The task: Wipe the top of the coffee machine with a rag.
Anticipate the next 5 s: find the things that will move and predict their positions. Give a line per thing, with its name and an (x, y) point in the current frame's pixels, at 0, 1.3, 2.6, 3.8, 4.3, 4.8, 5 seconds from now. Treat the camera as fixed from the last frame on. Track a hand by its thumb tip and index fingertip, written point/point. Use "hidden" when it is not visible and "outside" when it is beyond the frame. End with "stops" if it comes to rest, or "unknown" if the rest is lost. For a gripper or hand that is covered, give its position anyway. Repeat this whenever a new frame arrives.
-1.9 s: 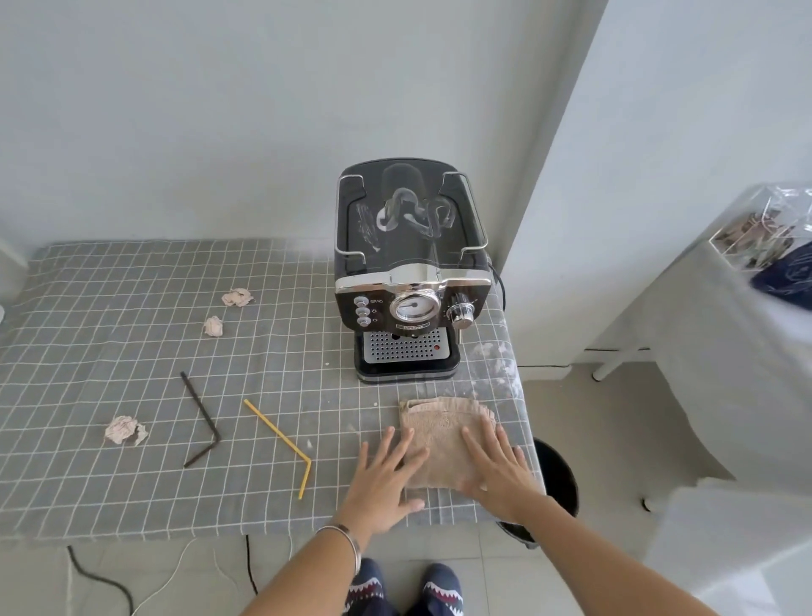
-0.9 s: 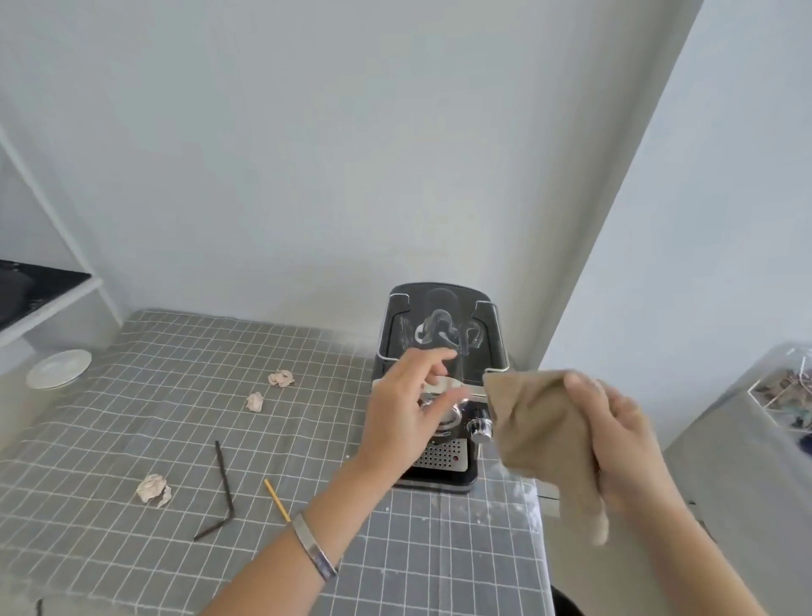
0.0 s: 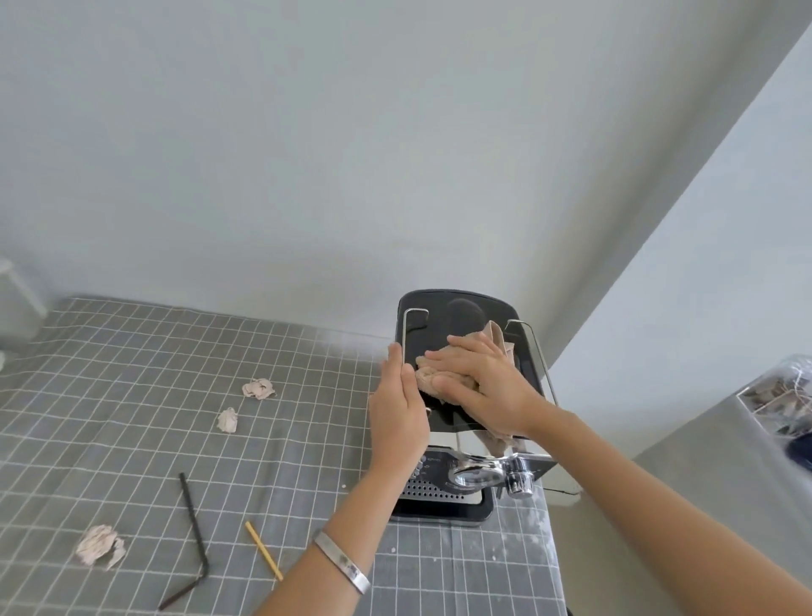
beige rag: (469, 356) (488, 350) (483, 336) (491, 341) (488, 341) (491, 339) (494, 366)
right hand: (435, 374)/(418, 358) (442, 347)/(435, 334) (450, 324)/(443, 315) (461, 324)/(447, 313) (445, 334)/(442, 321) (442, 331)/(441, 321) (453, 378)/(447, 374)

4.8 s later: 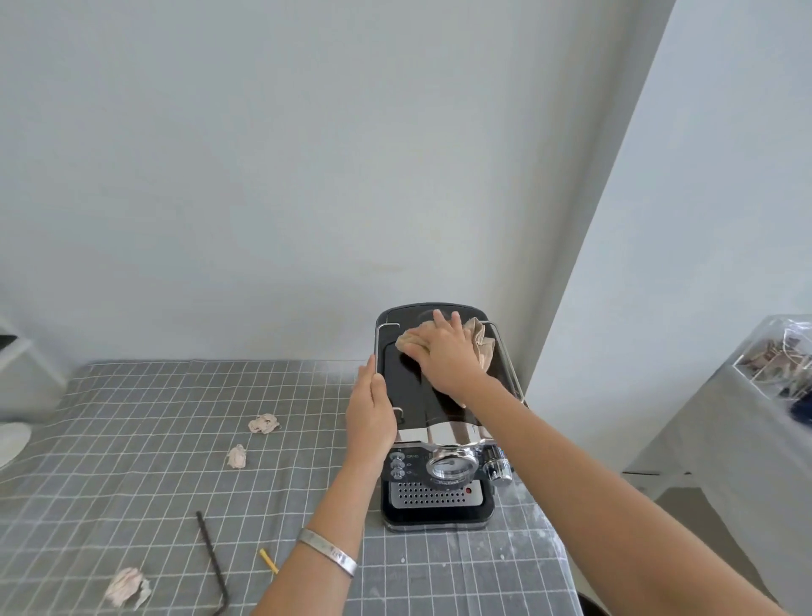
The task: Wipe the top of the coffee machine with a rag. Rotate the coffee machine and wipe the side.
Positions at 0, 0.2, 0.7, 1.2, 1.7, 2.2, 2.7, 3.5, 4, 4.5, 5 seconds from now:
beige rag: (454, 342) (456, 364) (462, 366) (456, 371) (456, 350) (465, 402) (555, 558) (539, 594) stops
left hand: (375, 372)/(373, 353) (375, 369)/(373, 347) (384, 367)/(380, 323) (387, 351)/(382, 322) (384, 350)/(379, 325) (381, 350)/(377, 326) (375, 355)/(376, 335) (385, 360)/(379, 352) (379, 355)/(381, 359) (405, 310)/(401, 314) (433, 318)/(429, 321)
right hand: (407, 341)/(408, 333) (415, 380)/(416, 379) (432, 378)/(422, 362) (429, 382)/(416, 372) (427, 353)/(415, 346) (438, 413)/(433, 405) (546, 547)/(530, 504) (534, 359)/(523, 366) (514, 355)/(515, 373) (485, 388)/(487, 405) (465, 423)/(459, 430)

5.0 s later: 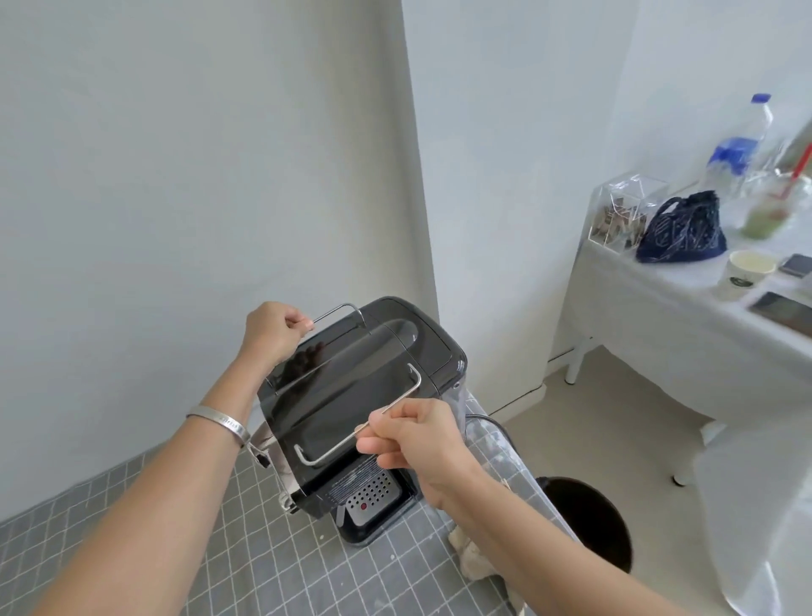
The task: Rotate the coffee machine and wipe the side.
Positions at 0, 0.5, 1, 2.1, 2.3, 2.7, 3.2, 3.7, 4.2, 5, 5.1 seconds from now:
beige rag: (480, 556) (480, 556) (509, 529) (398, 335) (406, 342) (474, 342) (509, 397) (475, 391) (508, 380) (503, 394) (488, 399)
left hand: (308, 321)/(306, 326) (324, 330)/(316, 317) (365, 360)/(347, 333) (360, 352)/(344, 337) (360, 352)/(344, 337) (360, 353)/(340, 337) (420, 347)/(419, 319) (426, 353)/(427, 325) (426, 353)/(427, 326) (421, 354)/(425, 325) (419, 354)/(423, 325)
right hand: (373, 418)/(369, 428) (430, 449)/(427, 459) (462, 536)/(471, 549) (380, 338)/(378, 303) (404, 350)/(392, 314) (470, 314)/(461, 294) (509, 358)/(503, 349) (470, 367)/(459, 358) (477, 354)/(472, 330) (467, 376)/(490, 355) (483, 385)/(488, 371)

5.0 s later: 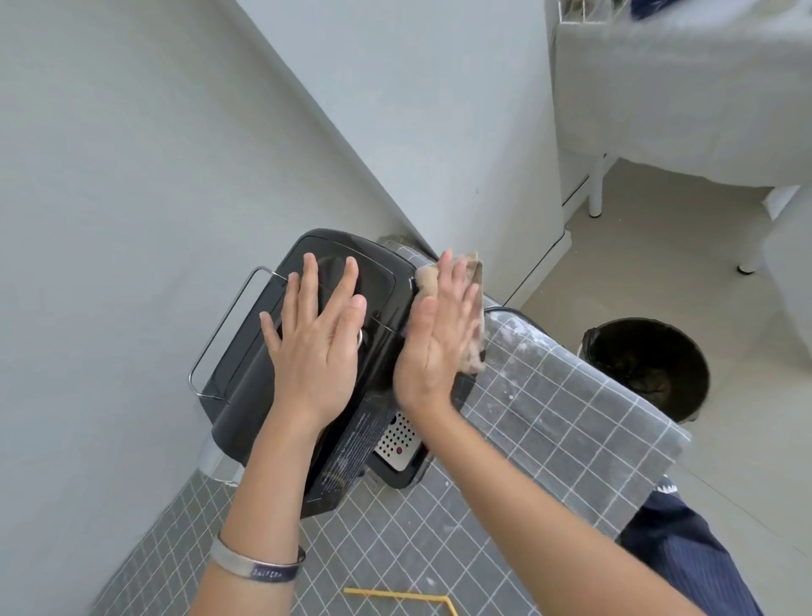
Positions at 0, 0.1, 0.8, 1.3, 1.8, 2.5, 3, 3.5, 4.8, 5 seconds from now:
beige rag: (462, 318) (467, 314) (467, 335) (445, 314) (470, 354) (482, 330) (459, 371) (508, 421) (519, 449) (519, 449)
black coffee machine: (330, 371) (330, 371) (330, 371) (330, 371) (330, 371) (330, 371) (330, 371) (330, 371) (354, 356) (337, 347)
left hand: (351, 299)/(351, 254) (349, 300)/(349, 255) (345, 300)/(347, 254) (343, 302)/(346, 253) (342, 303)/(348, 252) (339, 301)/(345, 252) (341, 301)/(344, 252) (320, 285)/(329, 252) (192, 354)/(206, 356) (178, 392)/(182, 394)
right hand: (431, 295)/(452, 253) (464, 290)/(469, 266) (456, 309)/(471, 281) (425, 302)/(445, 256) (451, 346)/(469, 320) (471, 314)/(467, 294) (447, 364)/(455, 347) (484, 472)/(460, 427) (313, 298)/(317, 326) (295, 259)/(297, 267)

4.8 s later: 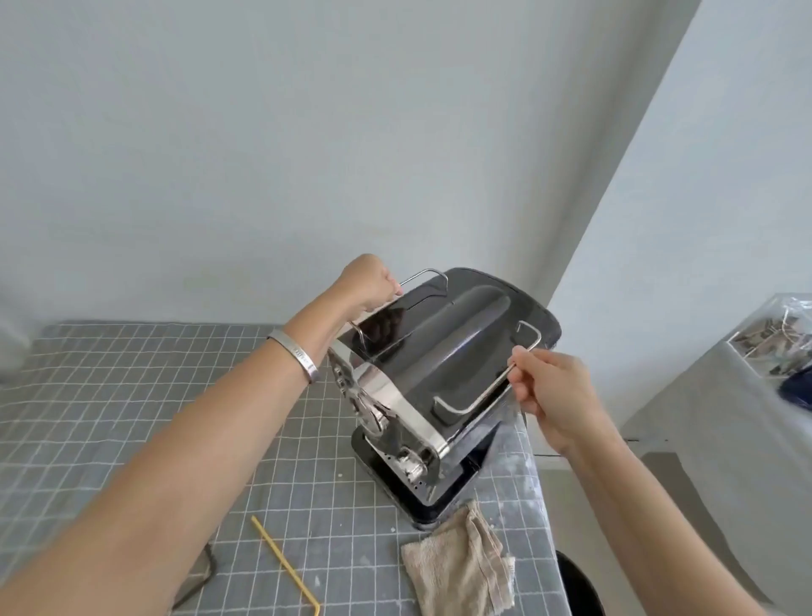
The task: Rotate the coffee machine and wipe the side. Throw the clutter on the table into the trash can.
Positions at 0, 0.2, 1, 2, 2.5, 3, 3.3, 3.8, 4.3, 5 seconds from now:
black coffee machine: (441, 387) (433, 370) (431, 378) (426, 368) stops
yellow bent straw: (291, 570) (291, 570) (291, 570) (291, 570) (297, 560) (289, 400) (281, 395) (260, 401) (280, 420) outside
dark brown bent straw: (208, 568) (208, 568) (208, 568) (208, 568) (208, 568) (206, 539) (236, 524) (217, 483) (151, 471) (526, 597)
large crumpled tissue: hidden hidden hidden (112, 563) (122, 554) (164, 536) (187, 527) (165, 516) (140, 515) (428, 583)
small crumpled tissue: (221, 425) (221, 425) (221, 425) (221, 425) (221, 425) (221, 425) (221, 425) (221, 425) (239, 440) outside
left hand: (388, 289)/(396, 300) (364, 301)/(372, 307) (361, 325)/(365, 331) (115, 569)/(114, 510) (118, 560)/(128, 541) (155, 538)/(201, 494) (177, 542)/(190, 528) (157, 531)/(158, 521) (134, 514)/(153, 515) outside
right hand: (515, 351)/(510, 369) (515, 317)/(524, 328) (499, 318)/(508, 326) (238, 493)/(255, 485) (277, 563)/(277, 565) (262, 400)/(269, 408) (257, 400)/(232, 383) (225, 405)/(233, 403) (237, 443)/(243, 434) outside

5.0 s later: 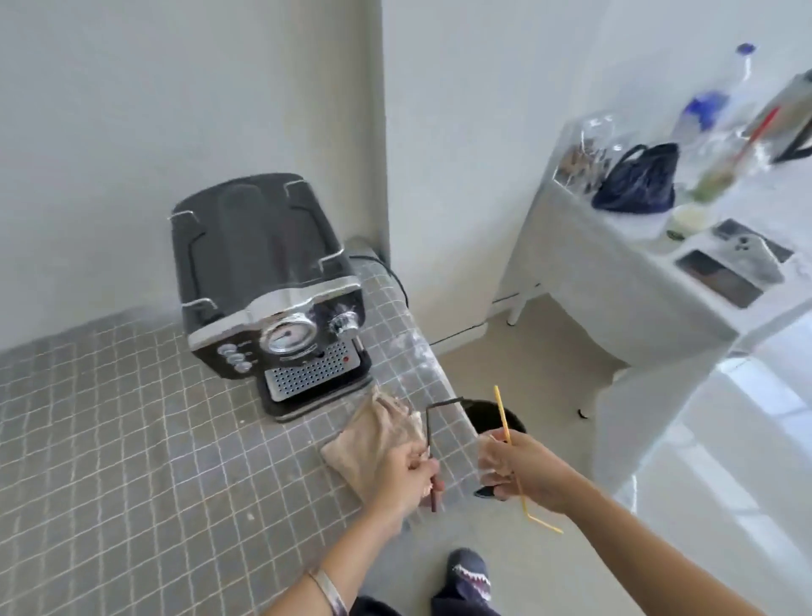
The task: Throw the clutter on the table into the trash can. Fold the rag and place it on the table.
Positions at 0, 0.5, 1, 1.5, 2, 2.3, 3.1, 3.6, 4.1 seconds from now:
beige rag: (372, 442) (372, 442) (372, 442) (372, 442) (380, 456) (382, 454) (381, 395) (406, 444) (401, 444)
yellow bent straw: (513, 457) (532, 470) (476, 457) (476, 457) hidden hidden hidden hidden hidden
dark brown bent straw: (429, 432) (510, 409) hidden hidden hidden hidden hidden hidden hidden
large crumpled tissue: (355, 465) (519, 420) hidden hidden hidden hidden hidden hidden hidden
small crumpled tissue: (486, 455) (534, 423) hidden hidden hidden hidden hidden hidden hidden
left hand: (433, 466)/(436, 458) (517, 417)/(517, 419) (498, 410)/(489, 411) (490, 382)/(488, 376) (340, 448)/(333, 427) (344, 457)/(342, 460) (347, 399)/(344, 389) (423, 508)/(401, 467) (401, 473)/(377, 430)
right hand: (480, 447)/(487, 455) (530, 421)/(527, 430) (532, 420)/(529, 416) (523, 395)/(516, 393) (375, 418)/(376, 381) (385, 416)/(381, 405) (415, 365)/(407, 359) (456, 436)/(432, 418) (417, 449)/(422, 403)

